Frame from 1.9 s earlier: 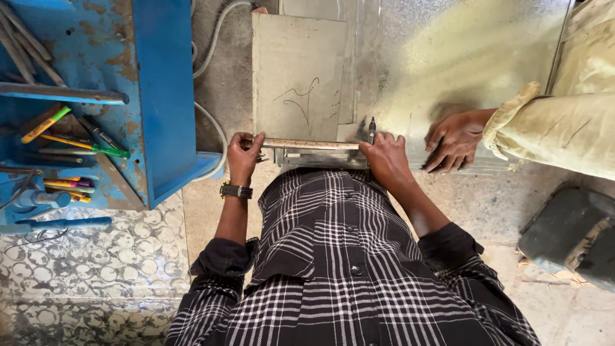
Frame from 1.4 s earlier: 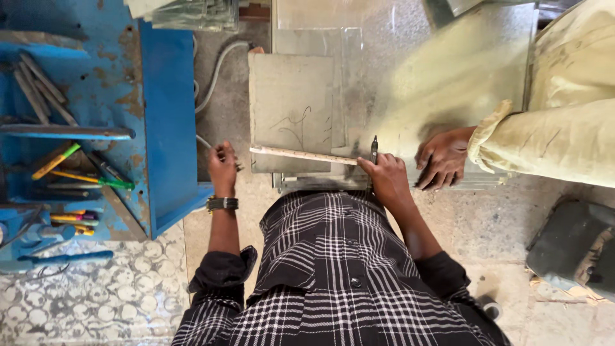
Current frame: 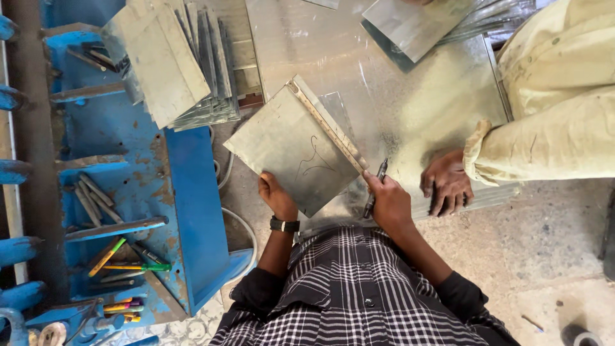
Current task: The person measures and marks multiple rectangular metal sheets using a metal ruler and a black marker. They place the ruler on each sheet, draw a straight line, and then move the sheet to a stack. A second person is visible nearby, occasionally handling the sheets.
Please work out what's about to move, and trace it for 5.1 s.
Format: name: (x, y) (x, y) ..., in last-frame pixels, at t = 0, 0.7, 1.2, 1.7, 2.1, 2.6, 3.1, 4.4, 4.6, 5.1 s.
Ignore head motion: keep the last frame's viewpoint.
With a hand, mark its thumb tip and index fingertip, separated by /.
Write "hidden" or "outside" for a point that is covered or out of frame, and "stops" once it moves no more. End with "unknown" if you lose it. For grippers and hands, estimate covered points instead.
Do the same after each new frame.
tape measure: (332, 132) (322, 134) (322, 135) (324, 134) (325, 134) (327, 135) (324, 130) (280, 163) (280, 164) (290, 162)
black marker: (376, 187) (383, 189) (387, 190) (395, 188) (396, 186) (396, 189) (387, 181) (354, 193) (355, 195) (360, 191)
metal sheet with marker scribbles: (295, 146) (285, 145) (286, 147) (284, 148) (283, 147) (284, 149) (279, 143) (293, 121) (294, 121) (299, 125)
left hand: (264, 173)/(274, 184) (247, 177)/(260, 178) (248, 178)/(261, 178) (246, 180)/(259, 176) (244, 180)/(256, 174) (248, 180)/(258, 177) (245, 173)/(257, 164) (254, 159)/(266, 142) (254, 160)/(267, 143) (260, 162)/(270, 148)
right hand: (377, 191)/(365, 173) (379, 190)/(373, 175) (379, 192)/(374, 178) (385, 192)/(379, 178) (385, 193)/(381, 178) (384, 193)/(381, 181) (379, 187)/(372, 173) (358, 210)/(344, 199) (361, 211)/(344, 199) (361, 209)/(351, 200)

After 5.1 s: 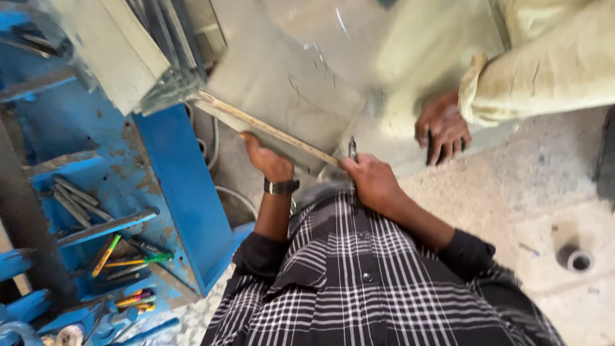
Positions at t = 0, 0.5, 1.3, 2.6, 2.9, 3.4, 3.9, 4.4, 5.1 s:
tape measure: (274, 132) (326, 94) (353, 74) (339, 22) (349, 40) (344, 38) (335, 40) (337, 38) (312, 67)
black marker: (353, 154) (376, 150) (388, 115) (382, 120) (396, 135) (398, 133) (400, 130) (401, 129) (384, 151)
metal sheet with marker scribbles: (283, 88) (304, 121) (313, 141) stops
plain metal sheet: hidden outside outside (295, 27) (293, 63) (292, 55) (296, 51) (306, 49) (301, 64)
left hand: (243, 135)/(253, 118) (263, 121)/(275, 127) outside (257, 54)/(264, 73) (259, 92)/(270, 91) (249, 97)/(262, 105) (243, 103)/(255, 112) (243, 100)/(252, 122) (267, 116)/(270, 111)
right hand: (355, 173)/(344, 165) (368, 152)/(366, 143) outside (368, 118)/(369, 98) (383, 134)/(384, 115) (388, 133)/(390, 114) (389, 131)/(390, 113) (389, 130)/(391, 112) (371, 150)/(366, 135)

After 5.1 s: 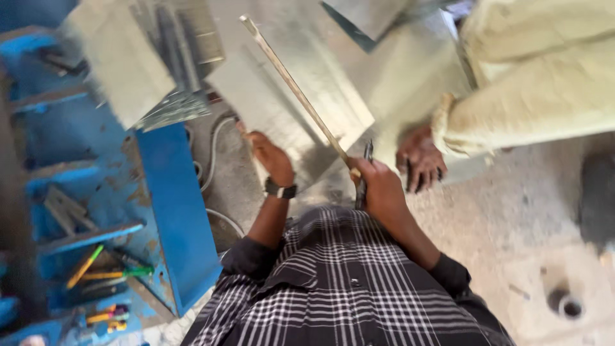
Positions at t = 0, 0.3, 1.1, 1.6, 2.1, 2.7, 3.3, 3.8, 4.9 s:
tape measure: (300, 96) (282, 135) (267, 137) (345, 106) (336, 102) (329, 102) (325, 103) (319, 125) (321, 179)
black marker: (364, 175) (352, 195) (346, 193) (434, 119) (422, 104) (418, 105) (413, 105) (414, 107) (393, 154)
plain metal sheet: (290, 94) (302, 101) (283, 98) (323, 146) (294, 155) (298, 156) (298, 156) (293, 140) (260, 122)
left hand: (259, 141)/(262, 137) (267, 137)/(281, 148) (248, 144)/(239, 126) (271, 146)/(273, 163) (244, 158)/(250, 176) (250, 159)/(252, 177) (249, 160)/(251, 178) (249, 153)/(250, 157) (214, 144)/(224, 162)
right hand: (352, 173)/(348, 160) (344, 196)/(337, 182) (340, 195)/(333, 181) (434, 117)/(421, 106) (421, 106)/(407, 94) (416, 108)/(403, 96) (414, 107)/(400, 97) (411, 114)/(395, 104) (392, 155)/(378, 147)

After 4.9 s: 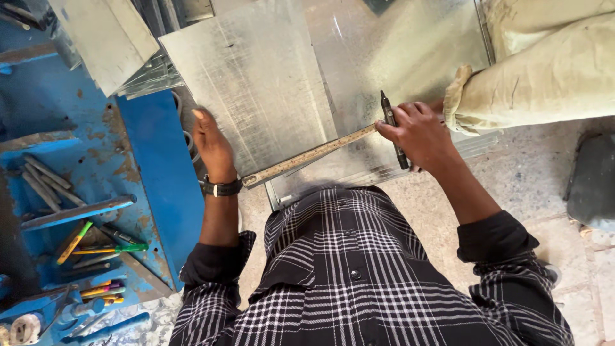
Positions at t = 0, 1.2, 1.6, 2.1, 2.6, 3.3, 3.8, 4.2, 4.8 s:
tape measure: (315, 154) (313, 155) (312, 153) (324, 127) (337, 121) (341, 121) (338, 120) (342, 114) (373, 150)
black marker: (394, 130) (393, 132) (392, 132) (400, 146) (397, 158) (391, 158) stops
plain metal sheet: (250, 88) (246, 91) (244, 91) (234, 94) (261, 20) outside outside outside outside
left hand: (197, 112)/(210, 133) (199, 112)/(211, 134) (198, 112)/(210, 133) (210, 107)/(223, 121) (241, 30)/(247, 32) (280, 26)/outside outside (246, 9)/outside (286, 105)/(277, 96)
right hand: (393, 130)/(379, 121) (396, 131)/(377, 123) (395, 131)/(376, 123) (397, 149)/(383, 136) (387, 159)/(381, 145) (381, 158)/(377, 144) (377, 158)/(373, 143) (379, 156)/(376, 143) (378, 162)/(377, 148)

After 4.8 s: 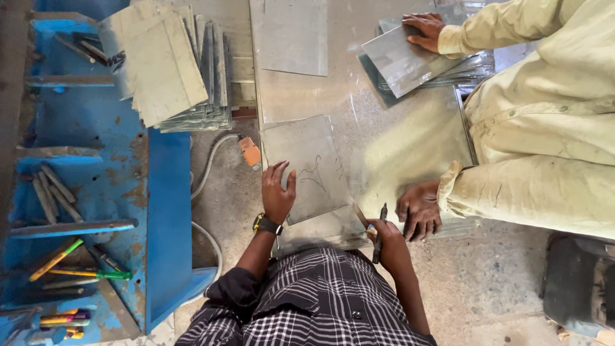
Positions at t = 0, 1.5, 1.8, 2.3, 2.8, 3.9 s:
tape measure: (365, 222) (377, 233) (374, 229) (371, 235) (368, 215) (354, 224)
black marker: (380, 234) (386, 236) (385, 232) (383, 240) (382, 220) (361, 218)
plain metal sheet: (295, 35) (284, 16) (295, 18) (376, 58) (411, 57) (411, 57)
left hand: (293, 173)/(287, 163) (246, 32)/(223, 31) (246, 9)/(237, 4) (337, 27)/(328, 24) (333, 76)/(333, 72) (295, 229)/(301, 220)
right hand: (369, 234)/(369, 221) (375, 230)/(377, 220) (374, 226)/(376, 216) (372, 232)/(377, 221) (369, 216)/(374, 205) (348, 221)/(352, 205)

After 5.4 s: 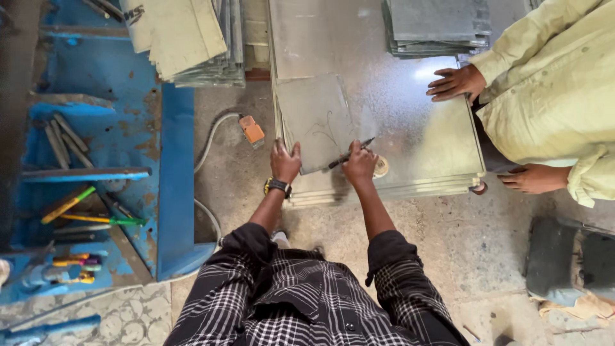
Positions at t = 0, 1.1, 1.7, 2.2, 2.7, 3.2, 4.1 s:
black marker: (352, 153) (354, 143) (348, 150) (352, 143) (331, 148) (355, 112) (381, 147)
metal sheet with marker scribbles: (317, 123) (311, 120) (307, 118) (316, 123) (316, 118) (328, 83) (324, 50)
bunch of metal sheets with printed logo: hidden hidden (274, 115) (278, 123) (280, 126) (265, 130) (324, 150)
left hand: (299, 145)/(277, 137) (289, 137)/(278, 132) (281, 144)/(272, 133) (288, 146)/(282, 147) (285, 132)/(285, 142) (245, 135)/(251, 146) (301, 152)/(307, 140)
right hand: (342, 154)/(353, 148) (346, 143)/(354, 138) (338, 163)/(348, 147) (335, 149)/(351, 138) (320, 164)/(323, 132) (357, 119)/(346, 101) (369, 143)/(376, 139)

